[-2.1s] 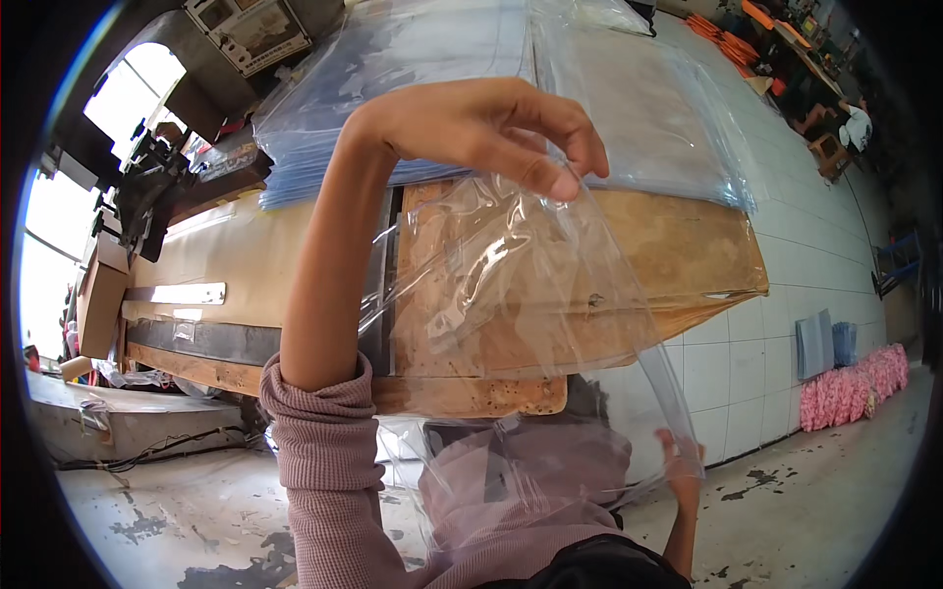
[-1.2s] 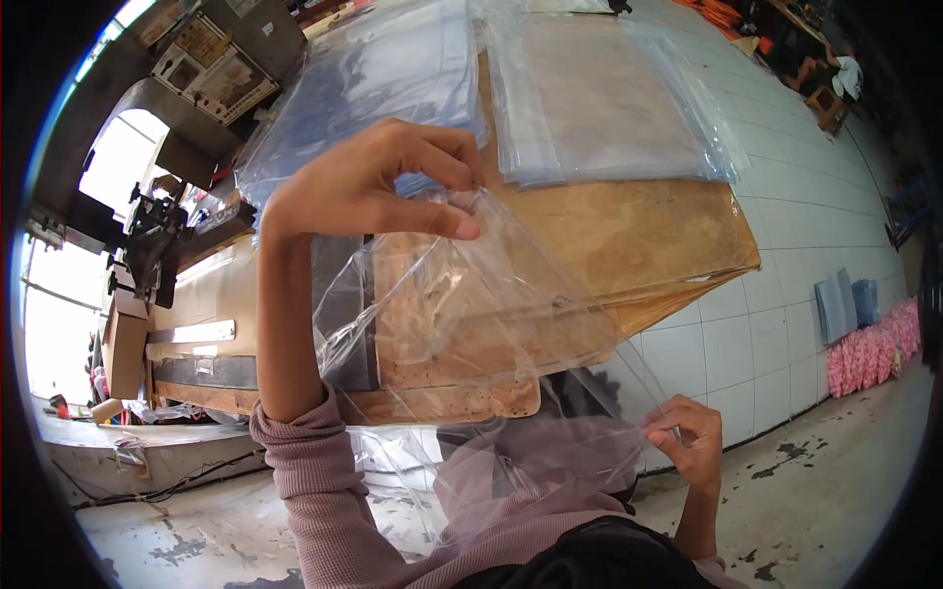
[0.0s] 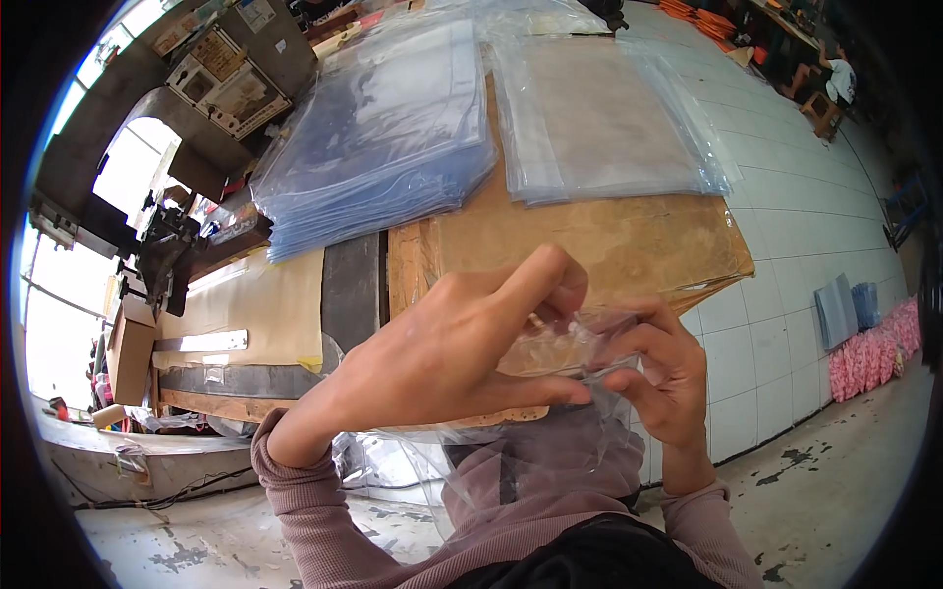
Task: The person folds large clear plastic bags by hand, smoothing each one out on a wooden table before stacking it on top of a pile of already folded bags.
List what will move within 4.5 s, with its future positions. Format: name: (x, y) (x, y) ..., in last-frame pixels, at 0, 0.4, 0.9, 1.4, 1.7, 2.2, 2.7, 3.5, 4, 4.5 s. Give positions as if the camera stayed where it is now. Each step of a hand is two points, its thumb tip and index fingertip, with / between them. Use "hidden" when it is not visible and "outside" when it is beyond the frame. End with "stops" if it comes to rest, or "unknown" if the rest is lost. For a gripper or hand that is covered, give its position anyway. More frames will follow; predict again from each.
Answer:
large clear plastic bag: (523, 420) (523, 433) (518, 429) (511, 419) (509, 421) (510, 395) (519, 393) (540, 384) (531, 383) (533, 389)
left hand: (578, 403)/(563, 300) (569, 424)/(563, 332) (549, 384)/(543, 342) (537, 354)/(522, 340) (538, 353)/(532, 328) (508, 275)/(515, 263) (561, 292)/(548, 249) (530, 393)/(526, 315) (500, 375)/(441, 300) (436, 390)/(387, 346)
right hand: (593, 393)/(596, 359) (605, 393)/(608, 357) (599, 369)/(608, 359) (593, 337)/(606, 299) (559, 325)/(566, 311) (561, 317)/(588, 266) (581, 298)/(587, 291) (540, 346)/(541, 286) (581, 320)/(606, 243) (621, 292)/(647, 221)

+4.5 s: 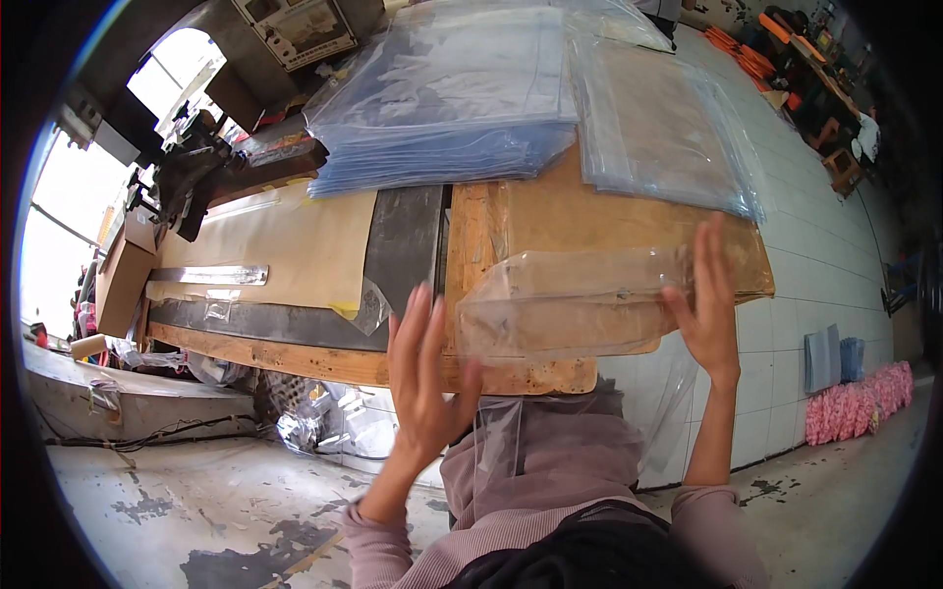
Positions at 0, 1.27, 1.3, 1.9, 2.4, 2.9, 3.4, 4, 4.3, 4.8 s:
large clear plastic bag: (572, 368) (713, 161) (711, 135) (654, 130) (655, 136) (656, 134) (650, 129) (663, 120) stops
left hand: (472, 358)/(434, 305) (628, 236)/(646, 131) (631, 177)/(653, 90) (680, 227)/(675, 167) (687, 229)/(689, 175) (691, 228)/(694, 176) (686, 223)/(678, 167) (587, 176)/(614, 154) (587, 159)/(592, 160) (597, 164)/(601, 154)
right hand: (658, 290)/(690, 230) (809, 218)/(822, 187) (804, 178)/(818, 150) (683, 84)/(693, 64) (639, 93)/(648, 52) (583, 90)/(576, 61) (708, 172)/(705, 140) (642, 195)/(632, 154) (638, 197)/(631, 161) (639, 187)/(631, 162)

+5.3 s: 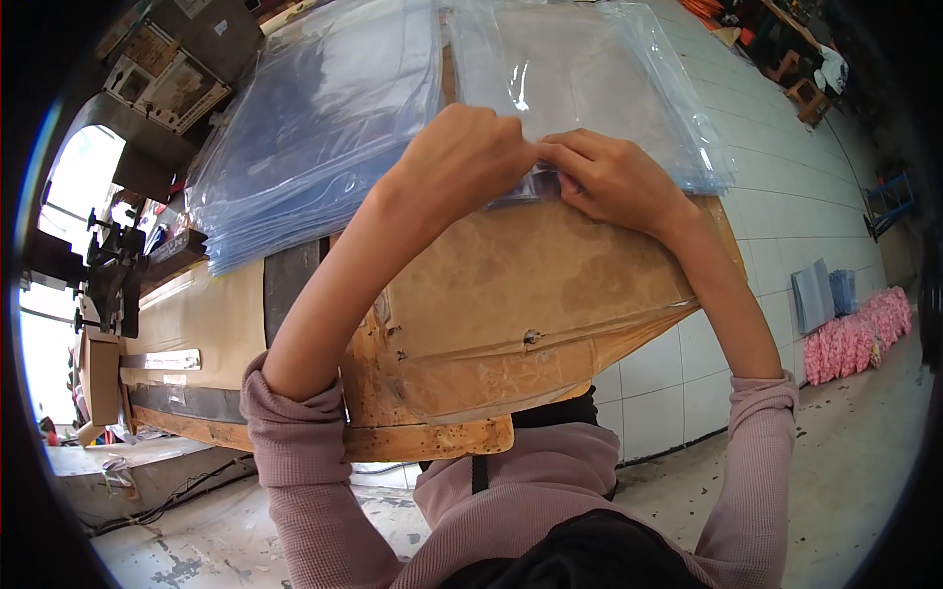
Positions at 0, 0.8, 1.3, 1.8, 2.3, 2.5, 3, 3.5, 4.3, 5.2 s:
left hand: (498, 160)/(493, 157) (492, 209)/(491, 183) (494, 208)/(490, 184) (473, 184)/(472, 174) (491, 189)/(495, 166) (464, 198)/(470, 184) (457, 176)/(465, 162) (509, 195)/(520, 177) (489, 167)/(494, 158) (465, 171)/(467, 167)
right hand: (560, 175)/(545, 155) (543, 164)/(527, 144) (538, 165)/(530, 158) (547, 168)/(524, 135) (543, 137)/(541, 118) (556, 147)/(531, 128) (540, 175)/(530, 139) (564, 123)/(532, 94) (550, 123)/(534, 101) (551, 128)/(535, 104)

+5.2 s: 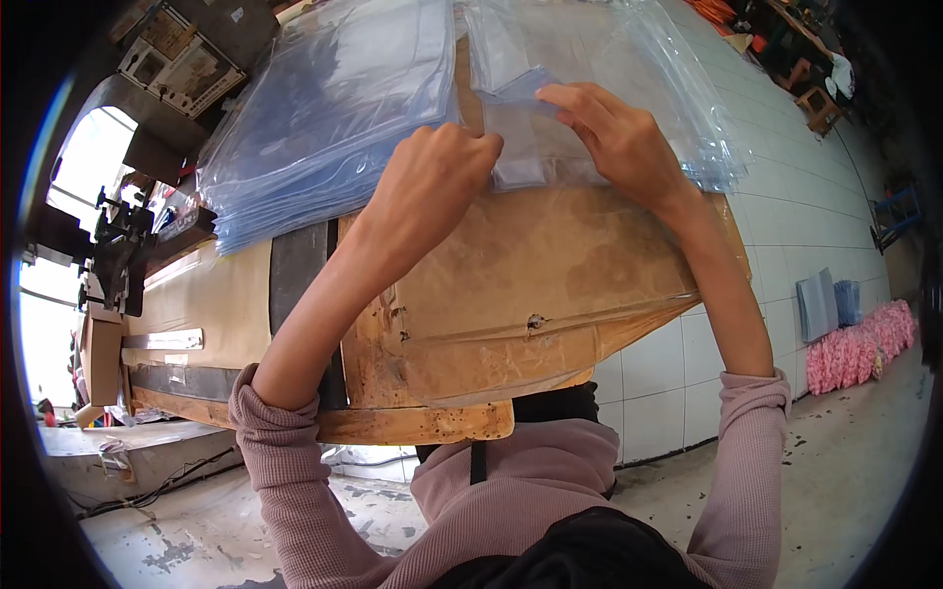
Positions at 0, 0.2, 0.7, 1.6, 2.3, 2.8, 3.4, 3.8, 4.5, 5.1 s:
large clear plastic bag: (597, 71) (598, 79) (573, 84) stops
large clear plastic bag: hidden hidden hidden outside outside (606, 297) (494, 374) (514, 353) (518, 347) (531, 339)
left hand: (475, 159)/(477, 155) (506, 161)/(494, 157) (540, 194)/(533, 143) (553, 215)/(540, 178) (530, 200)/(519, 153) (339, 158)/(414, 116) (372, 386)/(362, 358) (369, 336)/(370, 300) (482, 510)/(489, 459) (480, 510)/(498, 457)
right hand: (561, 120)/(546, 96) (555, 153)/(539, 112) outside/(525, 4) outside outside (775, 220)/(752, 187) (634, 113)/(616, 112) (647, 467)/(658, 417) (528, 516)/(514, 480) (502, 497)/(489, 481)

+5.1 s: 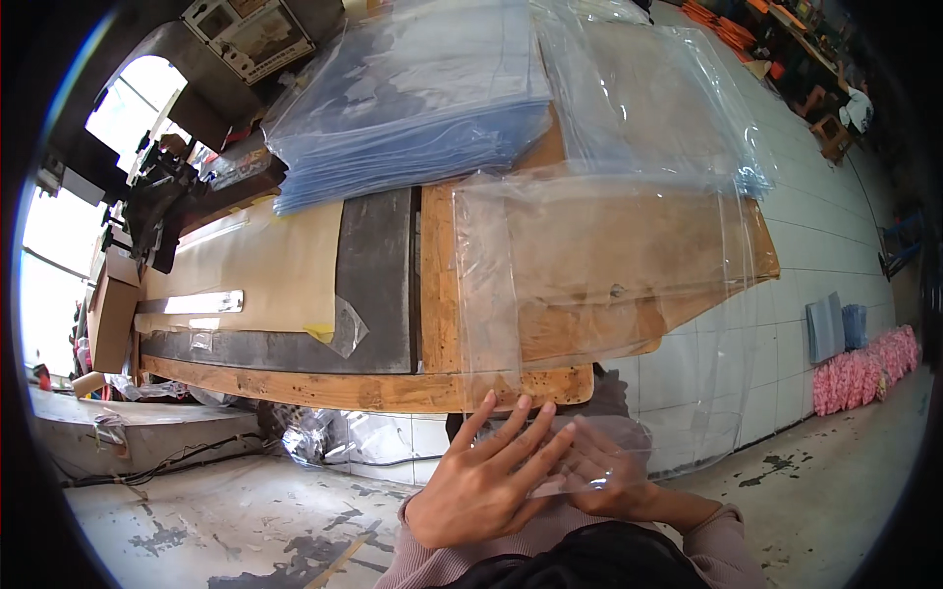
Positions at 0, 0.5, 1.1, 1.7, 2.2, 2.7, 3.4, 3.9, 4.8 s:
large clear plastic bag: (597, 317) (607, 320) (608, 324) (629, 320) (642, 334) (642, 330) (640, 326) (639, 325) (633, 331)
left hand: (541, 489)/(569, 428) (588, 523)/(616, 484) (515, 427)/(474, 312) (535, 404)/(557, 361) (568, 432)/(581, 400) (572, 440)/(563, 394) (577, 441)/(586, 400) (579, 376)/(573, 355) (524, 248)/(544, 232)
right hand: (557, 479)/(546, 461) (547, 425)/(543, 403) (531, 399)/(543, 342) (561, 351)/(594, 275) (590, 260)/(608, 201) (571, 232)/(596, 194) (542, 252)/(558, 211) (527, 247)/(548, 191) (550, 226)/(562, 194)

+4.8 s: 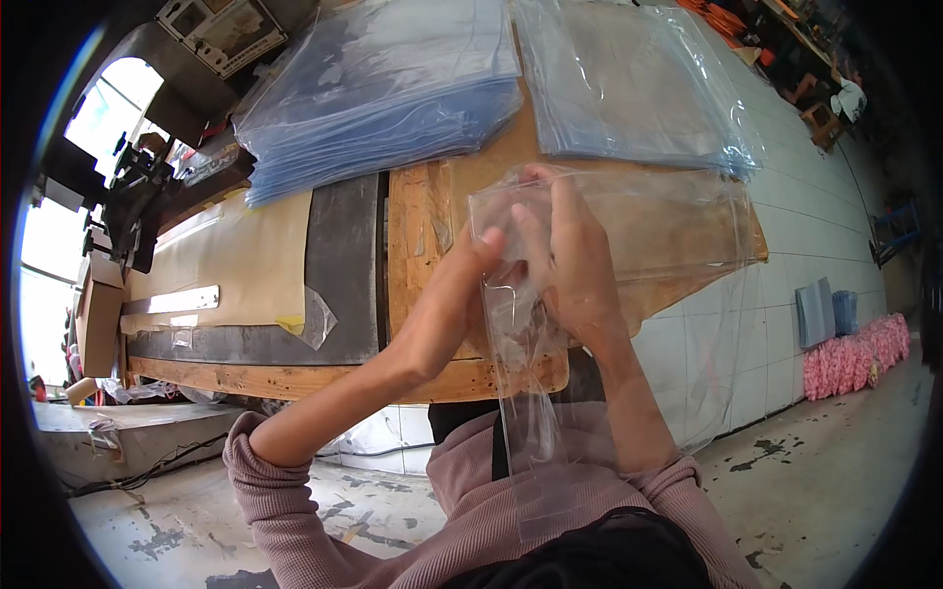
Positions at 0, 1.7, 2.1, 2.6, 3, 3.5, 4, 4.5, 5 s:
large clear plastic bag: (611, 317) (608, 321) (614, 325) (621, 320) (621, 309) (611, 311) (577, 328) (561, 326) (562, 339)
left hand: (493, 231)/(518, 215) (518, 394)/(491, 319) (509, 374)/(465, 305) (529, 359)/(496, 295) (548, 376)/(528, 326) (508, 409)/(485, 399) (446, 393)/(410, 385) (413, 340)/(363, 310) (531, 317)/(511, 308)
right hand: (523, 209)/(536, 175) (525, 220)/(534, 157) (530, 359)/(542, 282) (671, 483)/(651, 456) (568, 238)/(566, 217) (698, 212)/(687, 210) (708, 215)/(707, 207) (716, 216)/(716, 207) (698, 232)/(694, 221)

